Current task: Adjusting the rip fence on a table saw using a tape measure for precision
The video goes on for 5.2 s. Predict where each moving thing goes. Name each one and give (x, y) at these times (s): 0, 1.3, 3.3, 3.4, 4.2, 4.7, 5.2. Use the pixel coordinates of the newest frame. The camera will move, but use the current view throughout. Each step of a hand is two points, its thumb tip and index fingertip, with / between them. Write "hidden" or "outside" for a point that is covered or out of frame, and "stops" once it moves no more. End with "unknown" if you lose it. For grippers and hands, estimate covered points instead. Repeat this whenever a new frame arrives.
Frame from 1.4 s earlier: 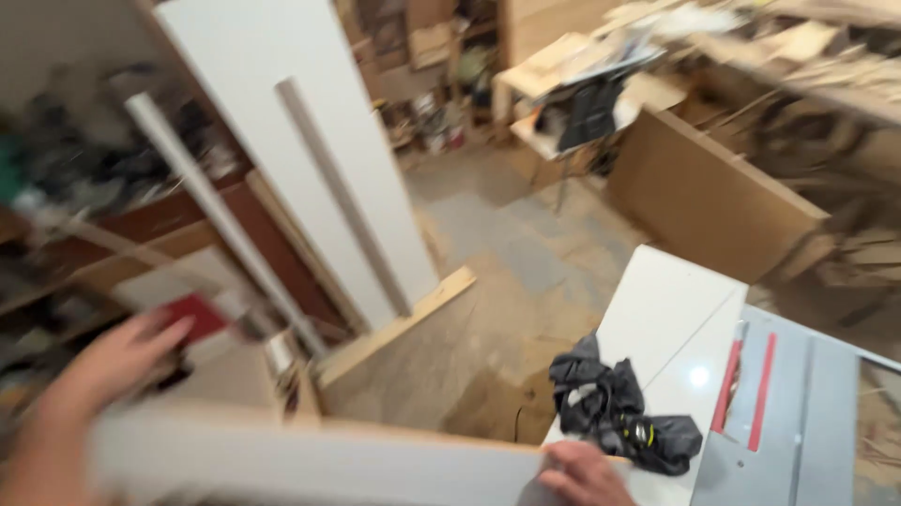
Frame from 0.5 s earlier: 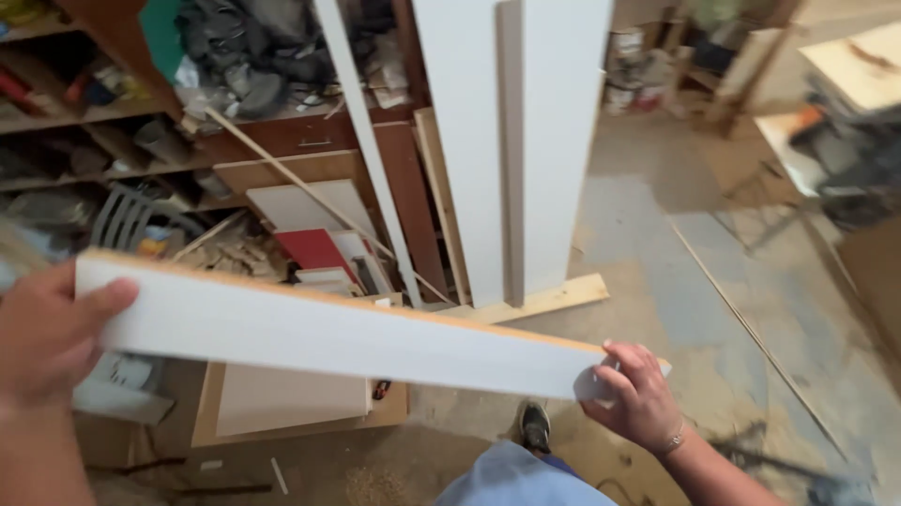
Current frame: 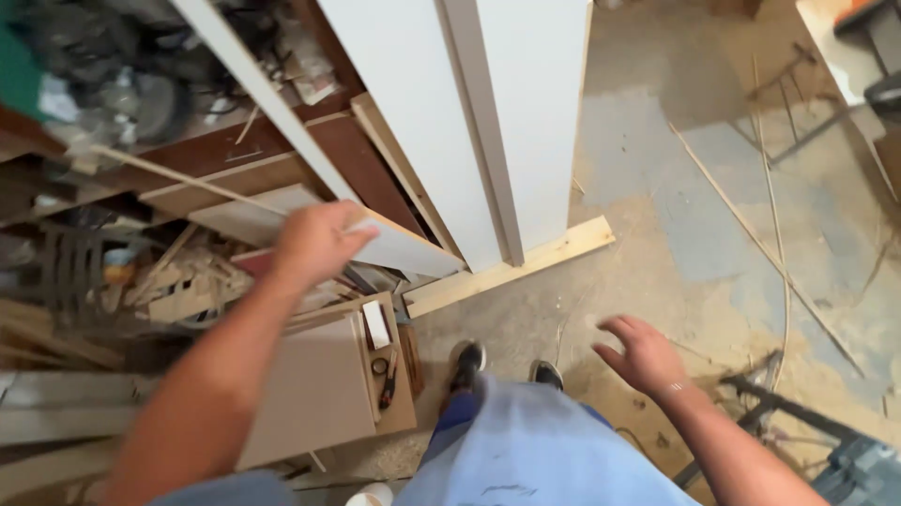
long white board with raw edge: (398, 249) (407, 208) (385, 198) (385, 198) (393, 197) stops
left hand: (368, 234)/(358, 219) (378, 192)/(372, 185) (139, 92)/(142, 107) (190, 105)/(194, 100) (388, 196)/(377, 172) (380, 191)/(374, 188) (370, 187)/(373, 187)
right hand: (599, 349)/(601, 331) outside (569, 462)/(575, 466) (567, 466)/(573, 474) (567, 463)/(576, 469) (573, 467)/(580, 472) (553, 442)/(558, 448)

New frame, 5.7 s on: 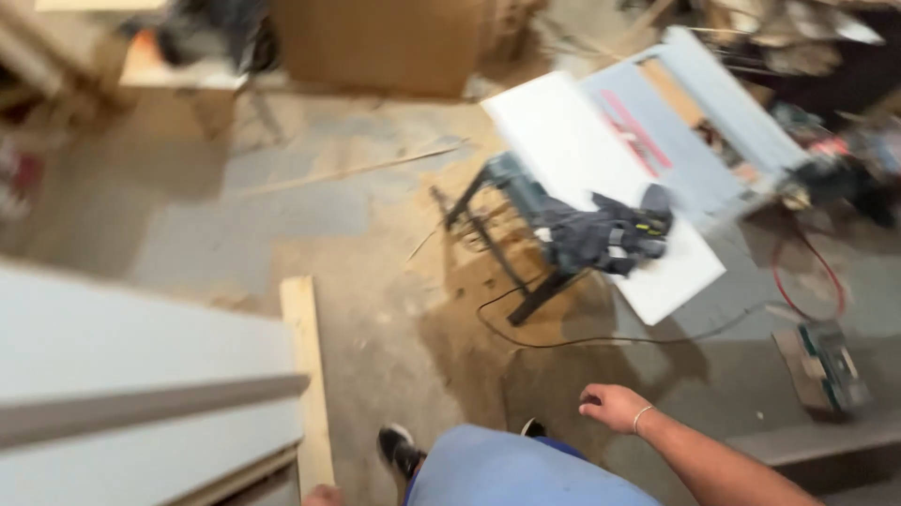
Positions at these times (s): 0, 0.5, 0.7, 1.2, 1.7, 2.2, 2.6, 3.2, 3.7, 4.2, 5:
wide glossy white panel: (598, 183) (598, 183) (598, 183) (598, 183) (612, 206) (624, 203) (632, 204) (621, 215) (622, 208) (615, 209) (624, 207)
narrow white strip: hidden (622, 149) (622, 149) (622, 149) (622, 149) (622, 149) (621, 153) (655, 186) (760, 236) (755, 230) (768, 188)
crumpled black cloth: (598, 235) (598, 235) (598, 235) (629, 264) (661, 251) (685, 261) (711, 256) (711, 256) (679, 260) (677, 251) (735, 261)
black and yellow tape measure: (646, 232) (646, 232) (646, 232) (646, 232) (646, 232) (714, 234) (758, 227) (758, 227) (733, 238) (739, 232) (778, 227)
left hand: (337, 481)/(331, 493) (523, 351)/(510, 362) (616, 341)/(604, 344) (719, 242)/(669, 213) (764, 227)/(703, 205) (746, 223)/(684, 213) (695, 211)/(678, 216) (725, 219)/(714, 227) (739, 265)/(729, 260) (735, 266)/(726, 224) (779, 249)/(768, 223)
right hand: (582, 408)/(584, 404) (692, 403)/(691, 403) (716, 404)/(711, 403) (742, 304)/(747, 294) (732, 275)/(731, 286) (739, 264)/(737, 277) (741, 267)/(742, 280) (728, 272)/(727, 284) (735, 267)/(734, 278) (726, 270)/(722, 278) (745, 254)/(757, 273)

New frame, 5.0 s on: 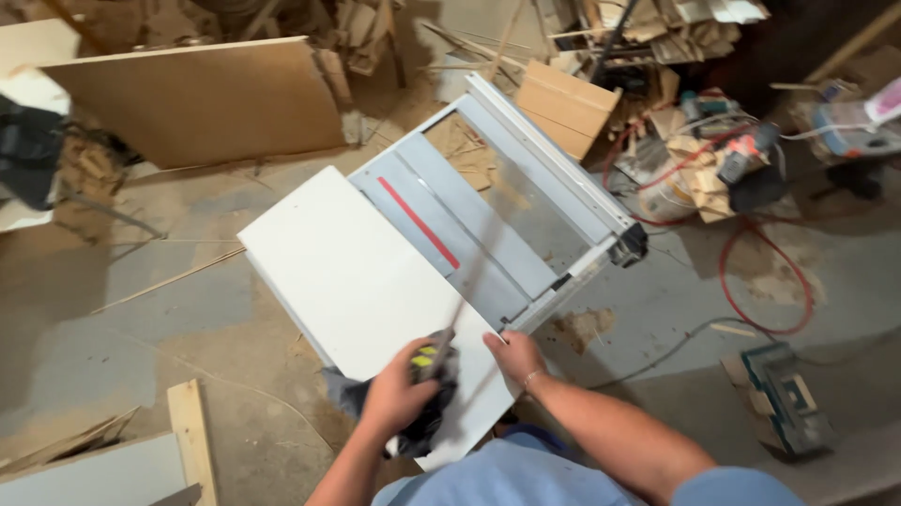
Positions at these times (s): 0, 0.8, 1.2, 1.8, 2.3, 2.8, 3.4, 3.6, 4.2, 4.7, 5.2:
wide glossy white panel: (373, 302) (499, 217) (499, 221) (506, 221) (507, 220) (487, 229) (481, 236) (481, 236) (479, 231) stops
narrow white strip: (476, 267) (165, 398) (219, 384) (253, 343) (242, 336) (310, 251) (344, 283) (346, 287) (349, 281) (364, 283) (332, 267)
crumpled black cloth: (401, 405) (343, 468) (376, 452) (402, 432) (406, 421) (420, 369) (404, 372) (406, 372) (399, 372) (392, 387) (372, 358)
black and yellow tape measure: (425, 361) outside (304, 493) (324, 447) (327, 436) (353, 336) (360, 347) (361, 349) (361, 344) hidden hidden
left hand: (429, 389)/(433, 346) (283, 483)/(251, 487) (342, 473)/(314, 460) (360, 437)/(326, 415) (363, 423)/(331, 404) (376, 346)/(347, 323) (377, 356)/(351, 345) (379, 355)/(353, 346) (376, 342)/(349, 334) (376, 329)/(367, 329) (346, 315)/(344, 315)
right hand: (486, 338)/(506, 354) (602, 237)/(619, 257) (598, 248)/(609, 255) (548, 369)/(525, 315) (615, 296)/(619, 327) (578, 313)/(575, 322) (588, 309)/(595, 318) (588, 311)/(593, 319) (579, 279)/(594, 265) outside outside/(469, 488)

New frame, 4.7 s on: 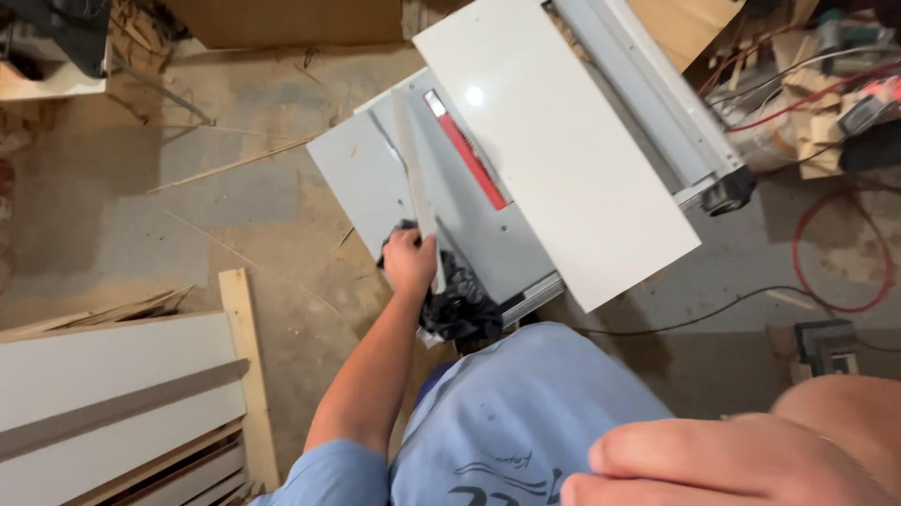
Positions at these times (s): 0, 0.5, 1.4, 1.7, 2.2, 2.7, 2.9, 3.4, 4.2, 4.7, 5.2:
wide glossy white panel: (553, 148) (553, 148) (553, 148) (553, 148) (553, 148) (553, 148) (553, 148) (553, 148) (577, 141) (589, 140) (586, 141)
narrow white strip: (418, 190) (390, 167) (550, 156) (575, 133) (634, 102) (636, 96) (628, 102) (522, 195) stops
crumpled black cloth: (450, 298) (437, 264) stops
left hand: (431, 238)/(422, 237) (402, 219)/(400, 219) (554, 242)/(555, 240) (509, 248)/(511, 250) (489, 268)/(491, 272) (478, 275)/(481, 277) (481, 277)/(484, 277) (543, 260)/(542, 232) (550, 253)/(551, 216) (555, 255)/(555, 216) (586, 240)/(581, 197)
right hand: outside (575, 438)/(560, 411) (590, 236)/(596, 194) (613, 212)/(617, 176) (667, 179)/(667, 152) (683, 166)/(675, 146) (649, 173)/(661, 153) (573, 247)/(587, 220) (722, 214)/(713, 225) (723, 221)/(714, 228) (733, 227)/(753, 236)

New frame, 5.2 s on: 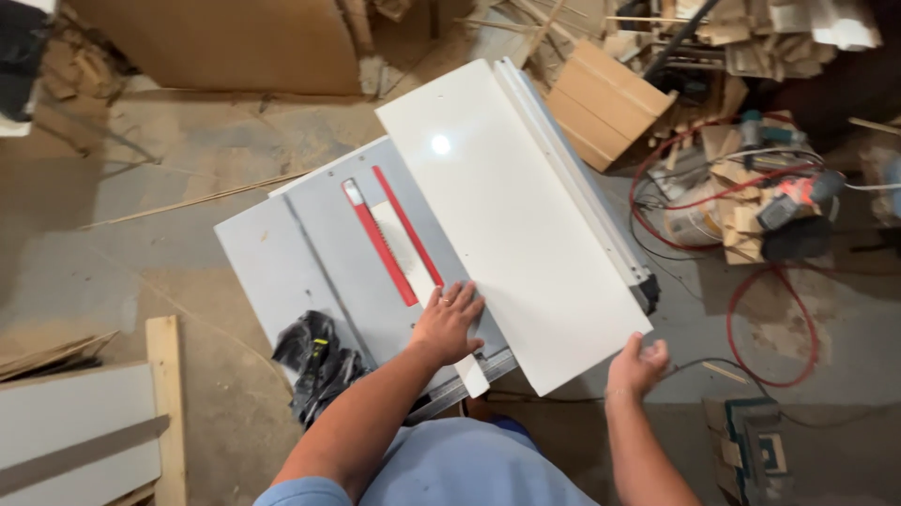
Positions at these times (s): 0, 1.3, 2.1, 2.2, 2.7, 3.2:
narrow white strip: (429, 298) (405, 253) (406, 253) (402, 255) (390, 258) (390, 258)
left hand: (482, 349)/(482, 302) (326, 375)/(304, 353) (317, 359)/(304, 345) (335, 362)/(311, 340) (344, 365)/(318, 337) (337, 360)/(310, 332)
right hand: (636, 334)/(657, 343) (423, 303)/(426, 272) (419, 306)/(420, 270) (411, 303)/(417, 267) (316, 404)/(323, 367) outside

